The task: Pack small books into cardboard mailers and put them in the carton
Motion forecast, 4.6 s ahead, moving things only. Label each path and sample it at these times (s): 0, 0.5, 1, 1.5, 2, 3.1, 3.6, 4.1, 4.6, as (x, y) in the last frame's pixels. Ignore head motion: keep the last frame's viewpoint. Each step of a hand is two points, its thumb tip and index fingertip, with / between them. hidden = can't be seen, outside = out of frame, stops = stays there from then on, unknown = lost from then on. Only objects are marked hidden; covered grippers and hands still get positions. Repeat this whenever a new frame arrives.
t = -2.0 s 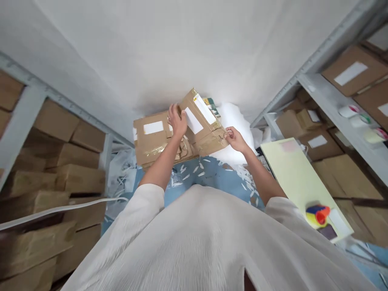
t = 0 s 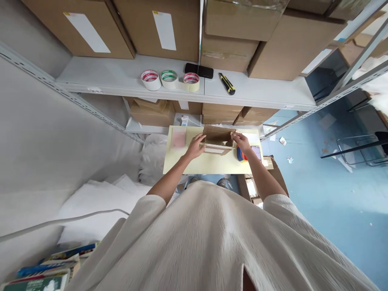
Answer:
left hand: (204, 146)/(206, 135) (207, 143)/(207, 131) (207, 142)/(207, 134) (207, 140)/(206, 123) (207, 140)/(210, 129) (215, 147)/(217, 139) (210, 147)/(212, 138) stops

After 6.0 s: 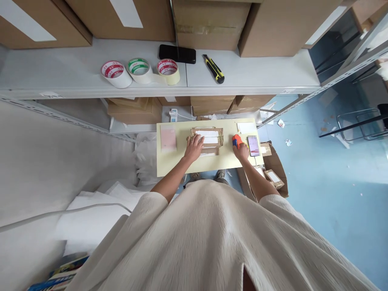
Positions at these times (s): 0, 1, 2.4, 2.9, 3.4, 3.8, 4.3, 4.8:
small cardboard mailer box: (208, 140) (206, 143) (203, 146) (203, 146) (203, 146) (204, 147) (204, 147) (206, 144)
blue and orange tape dispenser: (237, 142) hidden (205, 136) (198, 138) (198, 138) (199, 137) (200, 138) (219, 135)
left hand: (201, 147)/(205, 138) (203, 150)/(204, 138) (191, 133)/(186, 129) (181, 139)/(176, 136) (192, 141)/(187, 138) (195, 143)/(193, 133) (200, 148)/(196, 130) (200, 149)/(195, 130)

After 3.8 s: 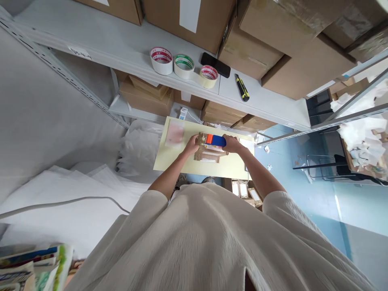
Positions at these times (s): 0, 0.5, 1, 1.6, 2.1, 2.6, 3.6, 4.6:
small cardboard mailer box: (209, 151) (210, 151) (212, 148) (215, 148) (216, 148) hidden (217, 149) (222, 129)
blue and orange tape dispenser: (216, 140) (216, 141) (231, 142) (243, 148) (245, 148) (235, 149) (236, 151) (240, 156)
left hand: (202, 145)/(202, 135) (205, 151)/(205, 134) stops
right hand: (224, 149)/(221, 141) (226, 149)/(222, 142) (235, 152)/(237, 144) (251, 156)/(249, 150) (253, 157)/(251, 151) (245, 157)/(241, 150) (237, 155)/(238, 155) (230, 141)/(231, 138)

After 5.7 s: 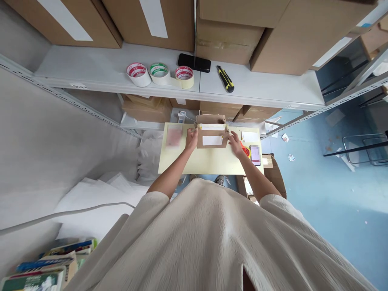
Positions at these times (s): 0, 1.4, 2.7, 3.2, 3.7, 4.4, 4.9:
small cardboard mailer box: (212, 133) (212, 137) (212, 138) (214, 138) (211, 139) (213, 143) (212, 138)
small pink book in white sleeve: (174, 136) (174, 136) (174, 136) (176, 137) (174, 133) (214, 133) (211, 141)
left hand: (196, 129)/(194, 129) (204, 144)/(206, 141) (176, 136)/(176, 133) (172, 142)/(169, 140) (175, 137)/(170, 137) (203, 133)/(206, 130) (197, 134)/(198, 129)
right hand: (229, 135)/(229, 130) (220, 143)/(217, 140) (217, 152)/(220, 132) (218, 153)/(221, 132) (217, 153)/(219, 132) (219, 149)/(225, 131) (226, 142)/(233, 129)

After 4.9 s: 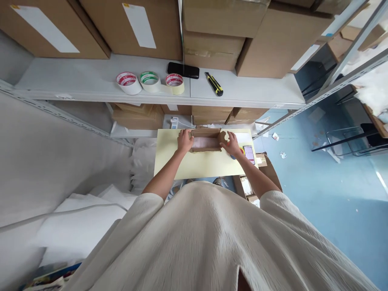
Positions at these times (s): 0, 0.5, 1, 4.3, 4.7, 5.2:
blue and orange tape dispenser: (240, 152) (240, 152) (240, 152) (210, 134) stops
left hand: (191, 138)/(192, 133) (201, 151)/(197, 142) (198, 141)/(196, 129) (190, 136)/(188, 130) (184, 141)/(179, 137) (194, 141)/(189, 138)
right hand: (220, 143)/(226, 131) (217, 139)/(216, 137) (217, 143)/(218, 136) stops

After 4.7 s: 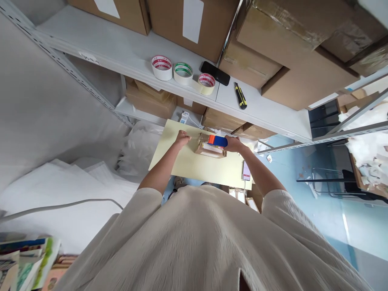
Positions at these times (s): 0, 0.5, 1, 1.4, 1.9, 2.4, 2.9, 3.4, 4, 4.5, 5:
small cardboard mailer box: (210, 148) (210, 148) (210, 147) (212, 148) (215, 148) (218, 148) (220, 151) (223, 151) stops
blue and orange tape dispenser: (218, 141) (218, 141) (218, 141) (218, 141) (222, 143) (243, 149) (251, 154) (246, 155) (246, 158) (258, 163) (243, 160)
left hand: (191, 139)/(187, 133) (199, 142)/(195, 138) (198, 142)/(199, 136) (206, 148)/(207, 135) unknown
right hand: (225, 150)/(224, 143) (225, 150)/(225, 143) (225, 150)/(225, 143) (225, 150)/(224, 142) (227, 152)/(227, 146) (247, 159)/(248, 152) (255, 165)/(254, 157) (249, 165)/(248, 158) (249, 168)/(246, 160) (262, 172)/(260, 165) (247, 168)/(244, 160)

